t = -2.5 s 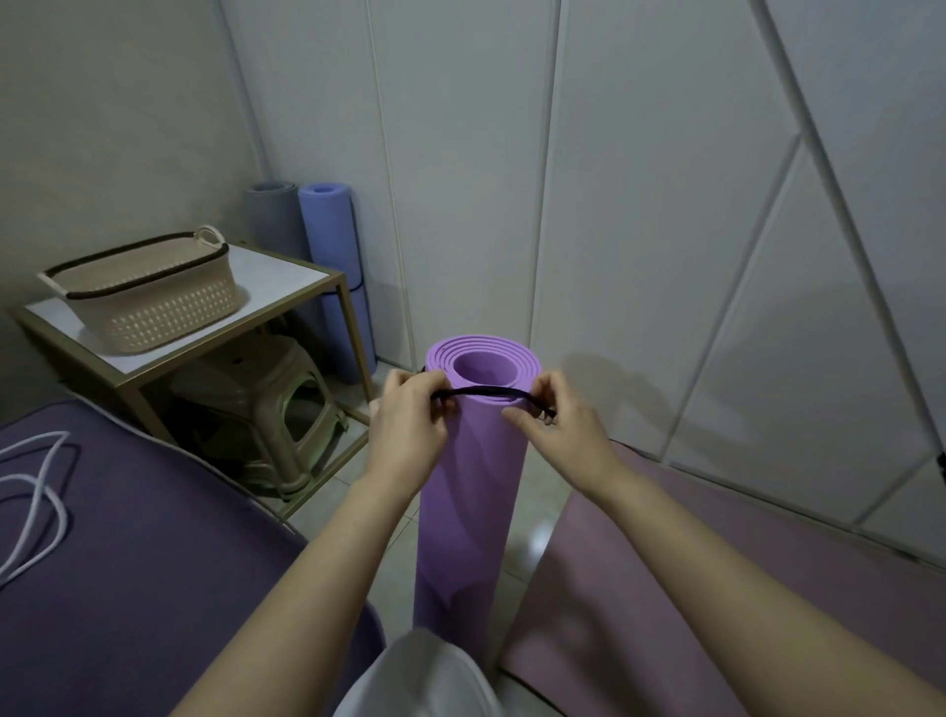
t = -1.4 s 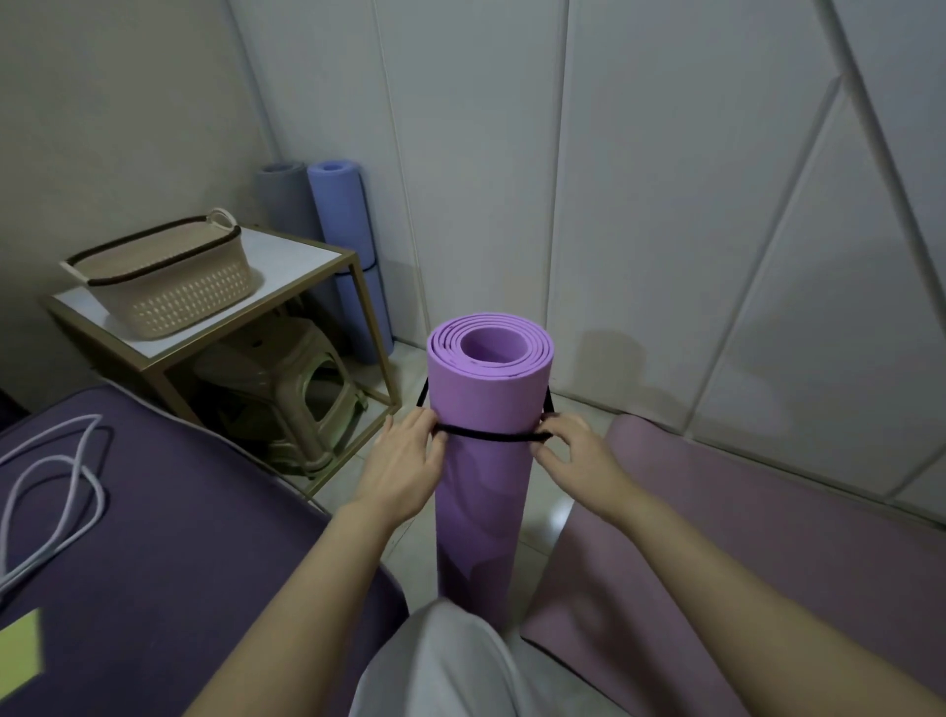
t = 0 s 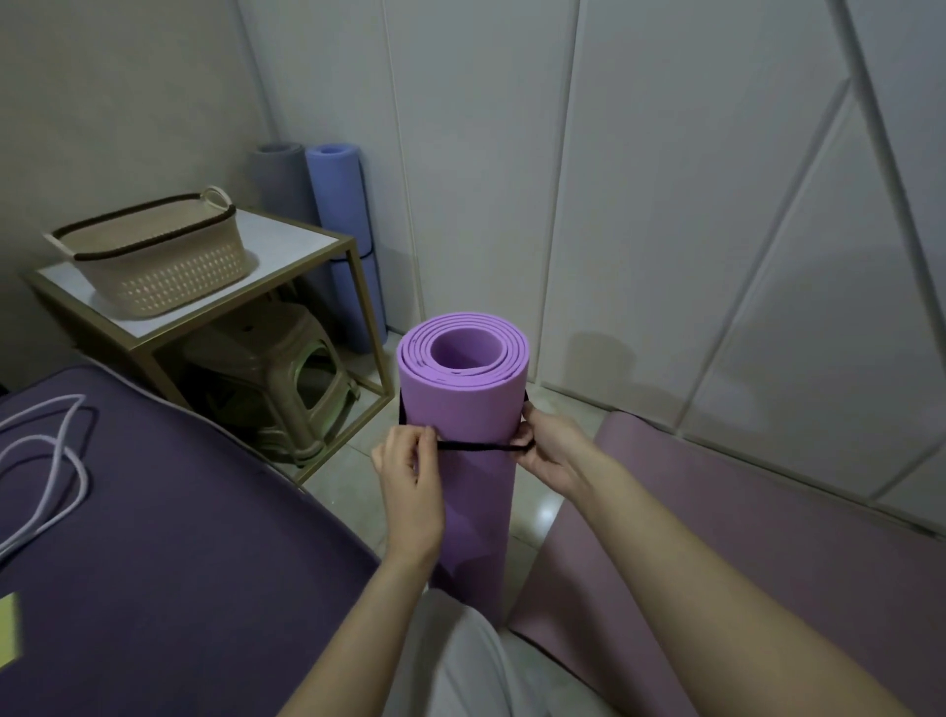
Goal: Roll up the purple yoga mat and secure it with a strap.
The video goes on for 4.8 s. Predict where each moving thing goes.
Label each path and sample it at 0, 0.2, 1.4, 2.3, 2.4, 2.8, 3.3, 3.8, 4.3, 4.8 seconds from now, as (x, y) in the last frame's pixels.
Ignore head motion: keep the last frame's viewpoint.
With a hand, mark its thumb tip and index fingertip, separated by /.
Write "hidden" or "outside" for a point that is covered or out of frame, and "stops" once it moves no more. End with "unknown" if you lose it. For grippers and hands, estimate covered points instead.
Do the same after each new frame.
rolled purple yoga mat: (470, 466) (477, 465) (465, 471) (477, 464) (477, 463) (464, 455) (467, 454) (473, 433) (481, 429) (484, 419)
black elastic strap: (476, 446) (482, 451) (467, 483) (477, 477) (480, 475) (466, 470) (466, 512) (470, 497) (477, 499) (479, 491)
left hand: (429, 430)/(442, 452) (428, 420)/(411, 415) (401, 459)/(402, 468) (418, 439)/(421, 444) (419, 417)/(429, 432) (400, 426)/(405, 442) (409, 473)/(417, 481) (412, 458)/(420, 471) (438, 472)/(451, 486) (431, 434)/(438, 444)
right hand: (513, 407)/(515, 407) (531, 410)/(511, 410) (525, 433)/(524, 448) (534, 439)/(524, 433) (536, 433)/(525, 428) (519, 431)/(512, 433) (512, 461)/(508, 467) (510, 471)/(497, 466) (522, 473)/(510, 478) (522, 477)/(511, 479)

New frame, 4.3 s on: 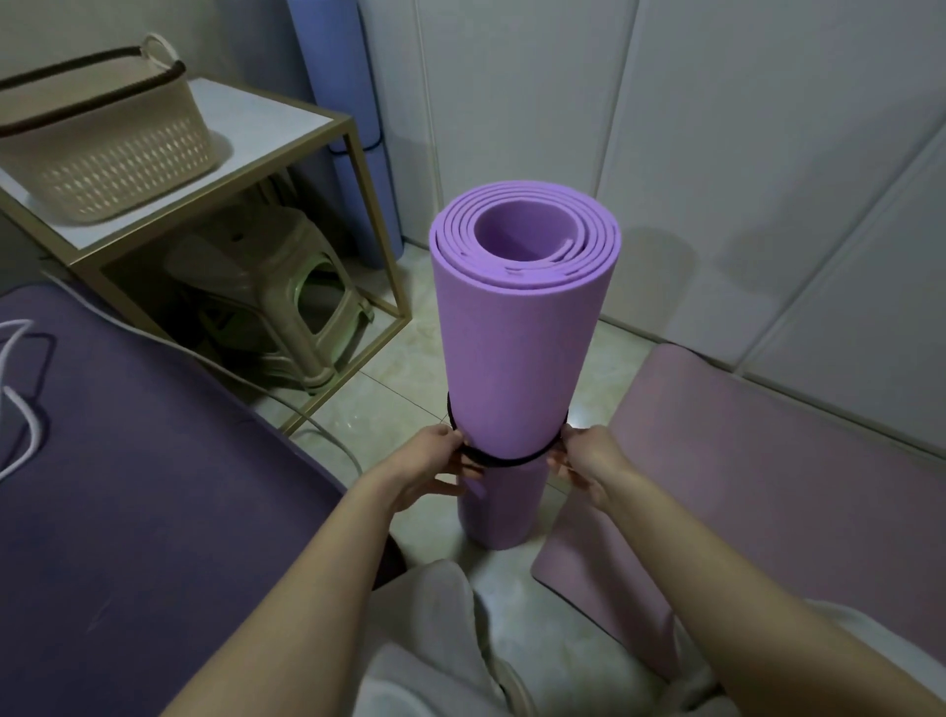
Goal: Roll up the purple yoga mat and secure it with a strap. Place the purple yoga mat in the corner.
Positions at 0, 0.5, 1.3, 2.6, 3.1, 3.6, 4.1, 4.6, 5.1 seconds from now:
rolled purple yoga mat: (513, 377) (519, 365) (515, 374) (455, 438) (404, 392) (407, 344) (407, 316) (393, 313) (404, 270)
black elastic strap: (506, 463) (509, 455) (509, 461) (458, 511) (404, 461) (408, 397) (411, 365) (399, 366) (397, 318)
left hand: (457, 429)/(474, 447) (450, 381)/(458, 392) (443, 378)/(459, 382) (262, 512)/(266, 469) (276, 578)/(263, 501) (290, 489)/(271, 447) (262, 446)/(265, 419) (226, 477)/(253, 449) (179, 293)/(211, 262)
right hand: (562, 432)/(548, 441) (562, 437)/(550, 442) (566, 442)/(559, 444) (414, 418)/(402, 365) (384, 359)/(359, 308) (364, 267)/(356, 208) (343, 234)/(348, 174) (296, 220)/(332, 191) (325, 155)/(354, 138)

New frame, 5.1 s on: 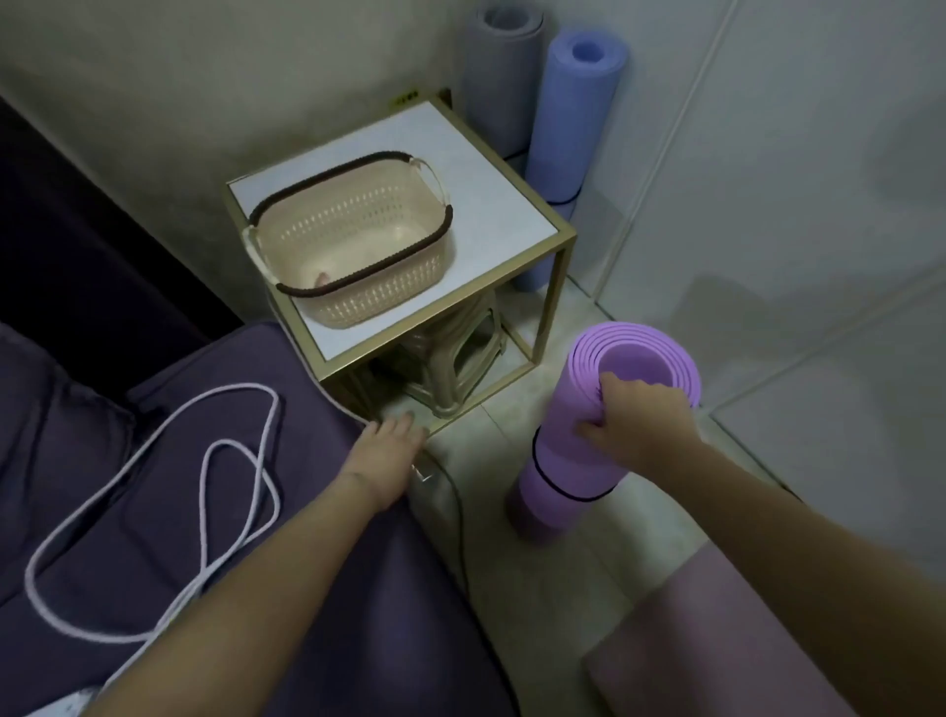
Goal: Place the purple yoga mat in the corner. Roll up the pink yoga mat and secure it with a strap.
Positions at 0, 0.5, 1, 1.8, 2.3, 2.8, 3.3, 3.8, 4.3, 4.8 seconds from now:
rolled purple yoga mat: (584, 444) (592, 380) (582, 359) (619, 236) (594, 221) (593, 224) (607, 206) stops
black elastic strap: (566, 495) (572, 416) (573, 387) (614, 248) (588, 230) (587, 232) (597, 234) stops
left hand: (405, 451)/(430, 412) (420, 360)/(437, 309) (446, 334)/(465, 291) (526, 212)/(536, 183) (530, 211)/(534, 182) (526, 218)/(534, 188) (495, 275)/(506, 245) (395, 426)/(416, 387) (368, 530)/(377, 480) (425, 550)/(440, 515)
right hand: (575, 408)/(604, 386) (596, 348)/(611, 319) (599, 293)/(603, 270) (644, 156)/(647, 134) (635, 142)/(630, 117) (629, 145)/(628, 110) (567, 246)/(539, 214) (494, 425)/(471, 388) (430, 566)/(400, 526) (587, 576)/(558, 534)

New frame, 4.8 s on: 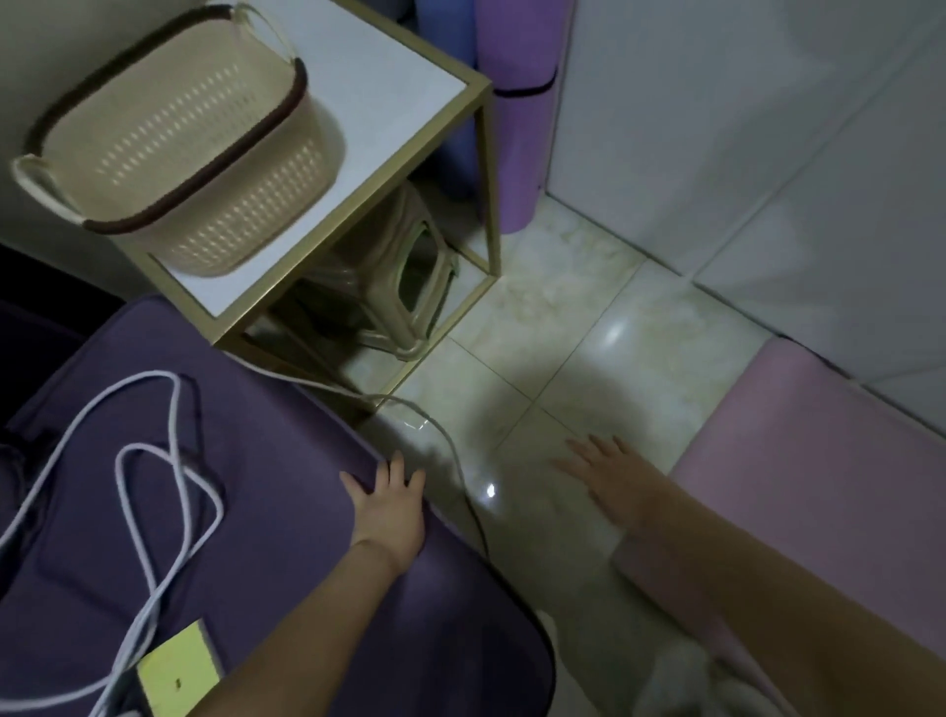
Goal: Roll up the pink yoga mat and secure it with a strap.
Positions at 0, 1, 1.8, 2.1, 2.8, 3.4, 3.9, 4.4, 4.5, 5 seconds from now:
pink yoga mat: (820, 503) (820, 503) (892, 604) outside outside outside outside outside outside outside
left hand: (405, 504)/(416, 461) (642, 547)/(636, 516) (778, 531)/(742, 502) (854, 600)/(849, 582) (873, 603)/(870, 571) outside outside outside outside outside
right hand: (592, 481)/(551, 445) (753, 545)/(750, 507) (820, 520)/(825, 473) (931, 548)/(920, 492) outside outside outside outside outside outside

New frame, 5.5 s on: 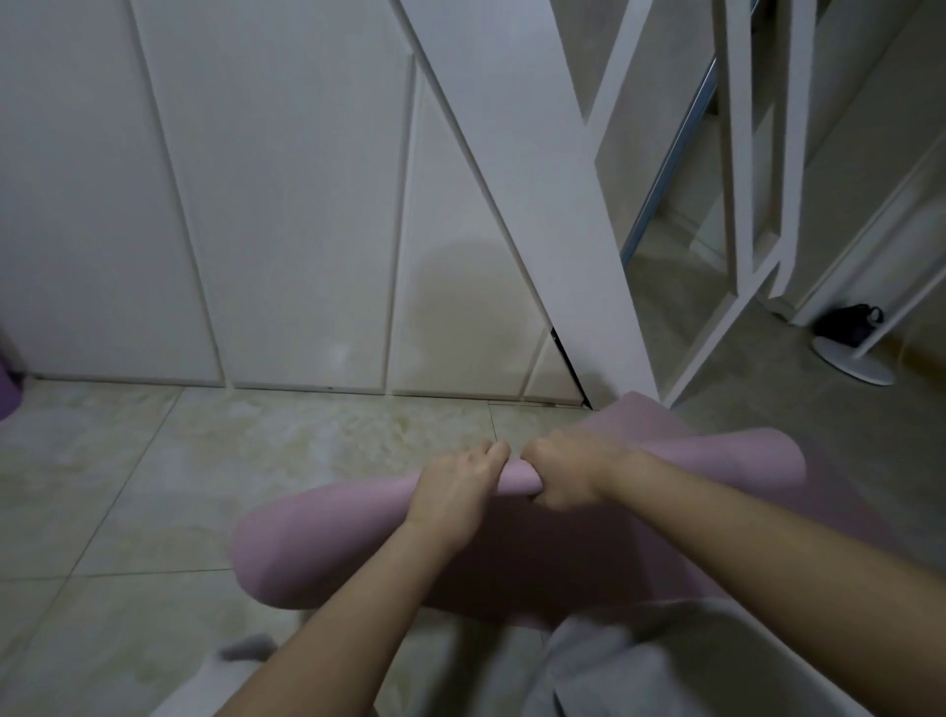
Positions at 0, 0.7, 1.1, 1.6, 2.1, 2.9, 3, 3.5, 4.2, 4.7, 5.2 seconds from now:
pink yoga mat: (517, 488) (496, 500) (518, 491) (536, 520) (551, 520) (544, 505) (544, 504) (541, 500) (558, 500) (559, 556) (573, 540)
left hand: (478, 487)/(492, 463) (472, 503)/(474, 477) (475, 481)/(486, 457) (519, 556)/(525, 507) (520, 522)/(531, 492) (496, 530)/(514, 495) (491, 525)/(511, 489) (530, 536)/(531, 484) (501, 534)/(520, 486) (546, 598)/(550, 537) (552, 595)/(548, 519)
right hand: (531, 484)/(528, 473) (532, 481)/(514, 457) (541, 497)/(526, 475) (577, 497)/(552, 471) (590, 539)/(566, 511) (570, 510)/(553, 481) (572, 521)/(557, 489) (630, 526)/(581, 483) (596, 530)/(584, 496) (604, 568)/(581, 514) (610, 567)/(595, 525)

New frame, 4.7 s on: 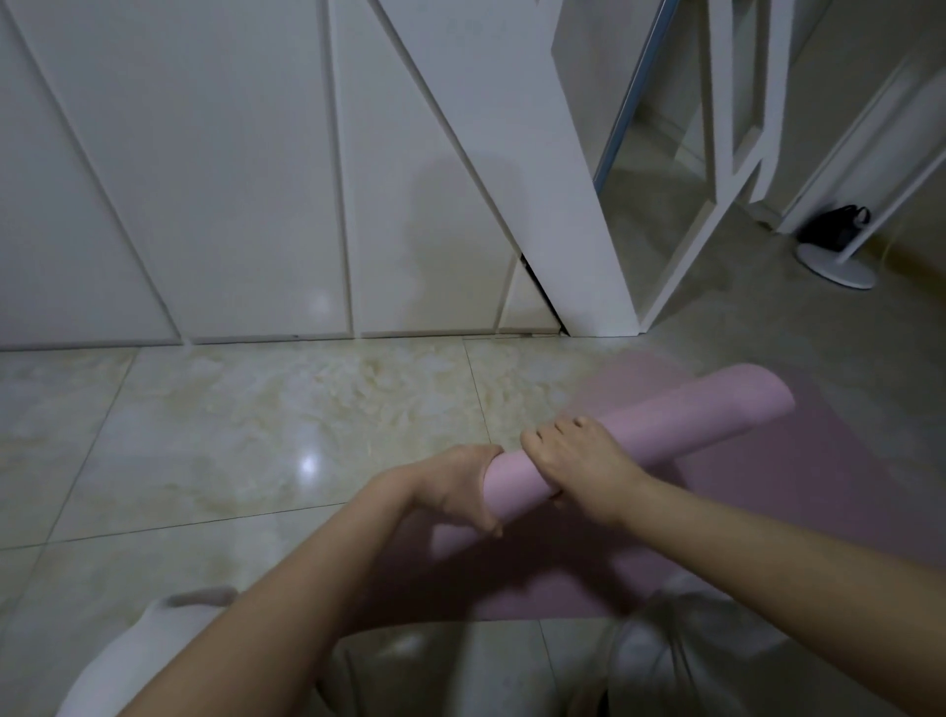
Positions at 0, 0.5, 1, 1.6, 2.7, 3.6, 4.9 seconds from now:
pink yoga mat: (514, 485) (529, 468) (525, 476) (529, 470) (545, 462) (535, 488) (550, 505)
left hand: (501, 526)/(508, 467) (510, 522)/(504, 450) (517, 513)/(507, 451) (532, 516)/(510, 431) (537, 501)/(521, 405) (517, 511)/(523, 439) (546, 539)/(529, 436)
right hand: (559, 493)/(536, 443) (564, 492)/(552, 452) (558, 514)/(547, 464) (557, 490)/(551, 444) (566, 474)/(558, 416) (563, 497)/(555, 441) (572, 520)/(560, 464)

